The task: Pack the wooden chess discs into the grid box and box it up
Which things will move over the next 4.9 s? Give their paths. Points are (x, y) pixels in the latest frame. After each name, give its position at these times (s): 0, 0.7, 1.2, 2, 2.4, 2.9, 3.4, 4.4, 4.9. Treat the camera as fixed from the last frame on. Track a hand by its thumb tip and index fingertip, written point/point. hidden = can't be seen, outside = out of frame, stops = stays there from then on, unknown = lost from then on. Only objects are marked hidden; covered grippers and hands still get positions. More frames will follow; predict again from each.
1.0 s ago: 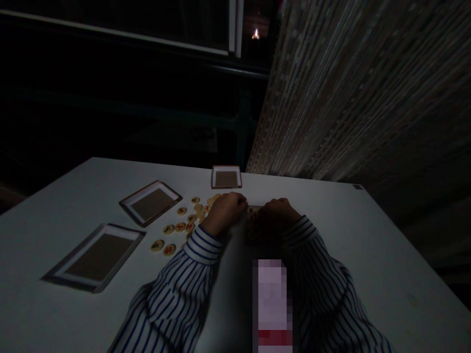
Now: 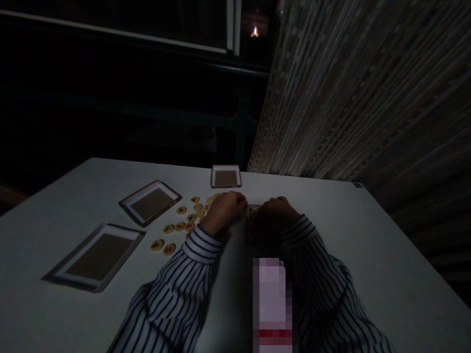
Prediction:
left hand: (246, 202)/(244, 209) (246, 200)/(247, 199) (242, 239)/(244, 228) (250, 257)/(259, 242) (254, 256)/(261, 243) (252, 257)/(259, 255) (246, 254)/(253, 249) (221, 244)/(227, 238) (191, 180)/(194, 178)
right hand: (262, 217)/(264, 217) (277, 207)/(272, 202) (283, 229)/(278, 219) (286, 236)/(283, 226) (285, 237)/(283, 227) (287, 236)/(283, 228) (286, 234)/(283, 228) (282, 235)/(278, 229) (246, 208)/(242, 207)

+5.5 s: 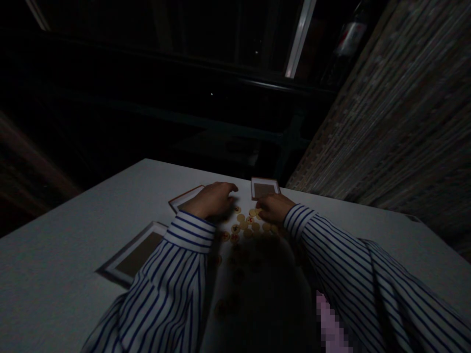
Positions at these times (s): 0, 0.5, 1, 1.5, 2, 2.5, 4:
wooden chess disc with red character: hidden (258, 210) (256, 201) (256, 198) (257, 198) (261, 199) (287, 213)
left hand: (232, 199)/(237, 192) (236, 199)/(236, 192) (238, 195)/(241, 189) (256, 200)/(255, 191) (259, 199)/(258, 196) (263, 201)/(262, 198) (291, 217)/(285, 213)
right hand: (262, 214)/(258, 210) (261, 214)/(258, 211) (257, 203)/(258, 203) (258, 196)/(257, 196) (259, 195)/(257, 196) (271, 196)/(269, 197) (305, 214)/(299, 215)

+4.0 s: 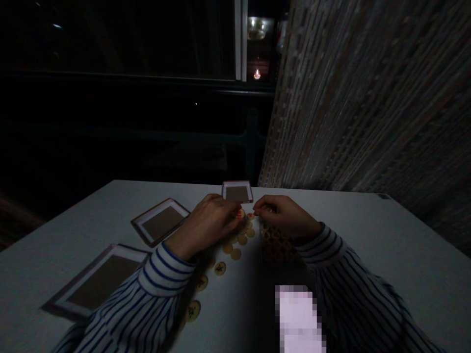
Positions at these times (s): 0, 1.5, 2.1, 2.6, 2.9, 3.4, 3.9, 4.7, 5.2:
wooden chess disc with red character: (241, 214) (264, 211) (262, 208) (261, 210) (264, 213) (268, 227) stops
left hand: (242, 217)/(241, 214) (265, 212)/(263, 206) (261, 207)/(260, 207) (260, 207)/(261, 209) (255, 209)/(256, 207) (251, 213)/(252, 211) (249, 212)/(251, 210) stops
right hand: (258, 212)/(254, 214) (269, 209)/(265, 209) (265, 213)/(260, 207) (262, 215)/(257, 206) (265, 217)/(262, 211) (272, 228)/(272, 228) (268, 231)/(271, 232) stops

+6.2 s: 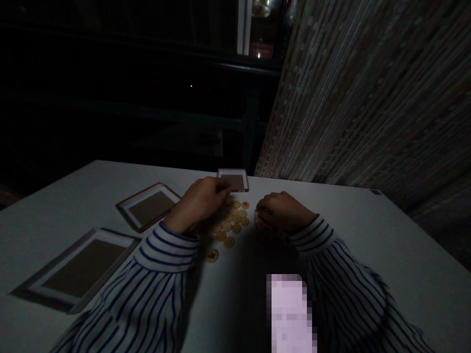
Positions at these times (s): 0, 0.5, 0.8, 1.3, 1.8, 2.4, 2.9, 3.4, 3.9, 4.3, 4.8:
wooden chess disc with red character: hidden hidden hidden (234, 217) (235, 213) (237, 197) (233, 196) (229, 198) (234, 208) hidden hidden
left hand: (228, 190)/(231, 189) (211, 191)/(212, 183) (214, 195)/(217, 187) (215, 196)/(219, 188) (214, 195)/(219, 187) (224, 191)/(230, 185) (235, 195)/(239, 186) (233, 196)/(235, 190) (222, 195)/(225, 186) (218, 193)/(221, 184) (212, 192)/(216, 186)
right hand: (262, 213)/(259, 212) (249, 217)/(245, 213) (239, 221)/(238, 216) (234, 223)/(235, 218) (235, 217)/(232, 212) (239, 200)/(236, 193) (236, 198)/(233, 191) (232, 203)/(228, 193) (235, 213)/(230, 206) (245, 232)/(238, 228) (243, 240)/(244, 237)

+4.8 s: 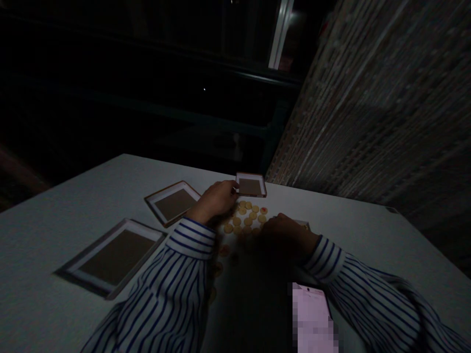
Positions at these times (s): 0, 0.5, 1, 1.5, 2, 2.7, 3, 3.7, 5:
wooden chess disc with dark character: hidden hidden hidden hidden (246, 189) (251, 194) (252, 200) hidden hidden
left hand: (237, 194)/(240, 188) (247, 206)/(250, 204) (252, 207)/(248, 211) (253, 194)/(254, 196) (247, 184)/(248, 189) (242, 184)/(240, 186) (228, 187)/(223, 182) (221, 189)/(216, 186) (235, 195)/(232, 190)
right hand: (264, 245)/(263, 242) (264, 205)/(262, 207) (266, 204)/(263, 203) (267, 201)/(263, 199) (263, 196)/(259, 193) (252, 192)/(249, 193) (254, 198)/(252, 199) (253, 201)/(250, 202) (257, 209)/(254, 209)

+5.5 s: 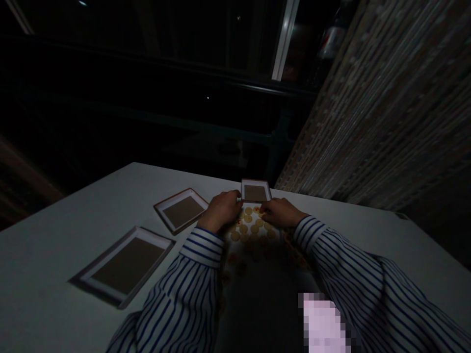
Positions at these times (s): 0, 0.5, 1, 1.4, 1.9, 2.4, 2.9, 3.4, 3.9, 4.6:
wooden chess disc with red character: (262, 214) (261, 202) (262, 200) (263, 200) (267, 200) (278, 203) (288, 207) stops
left hand: (241, 202)/(241, 197) (255, 206)/(258, 199) (264, 205)/(266, 200) (265, 201)/(267, 200) (269, 203)/(271, 201) (280, 208)/(281, 202) (289, 212)/(289, 206) (290, 206)/(288, 202) (289, 206)/(288, 208) (288, 204)/(286, 205)
right hand: (264, 217)/(261, 213) (264, 203)/(261, 205) (265, 199)/(261, 201) (268, 197)/(264, 201) (281, 200)/(276, 201) (287, 205)/(283, 205) (293, 209)/(289, 206) stops

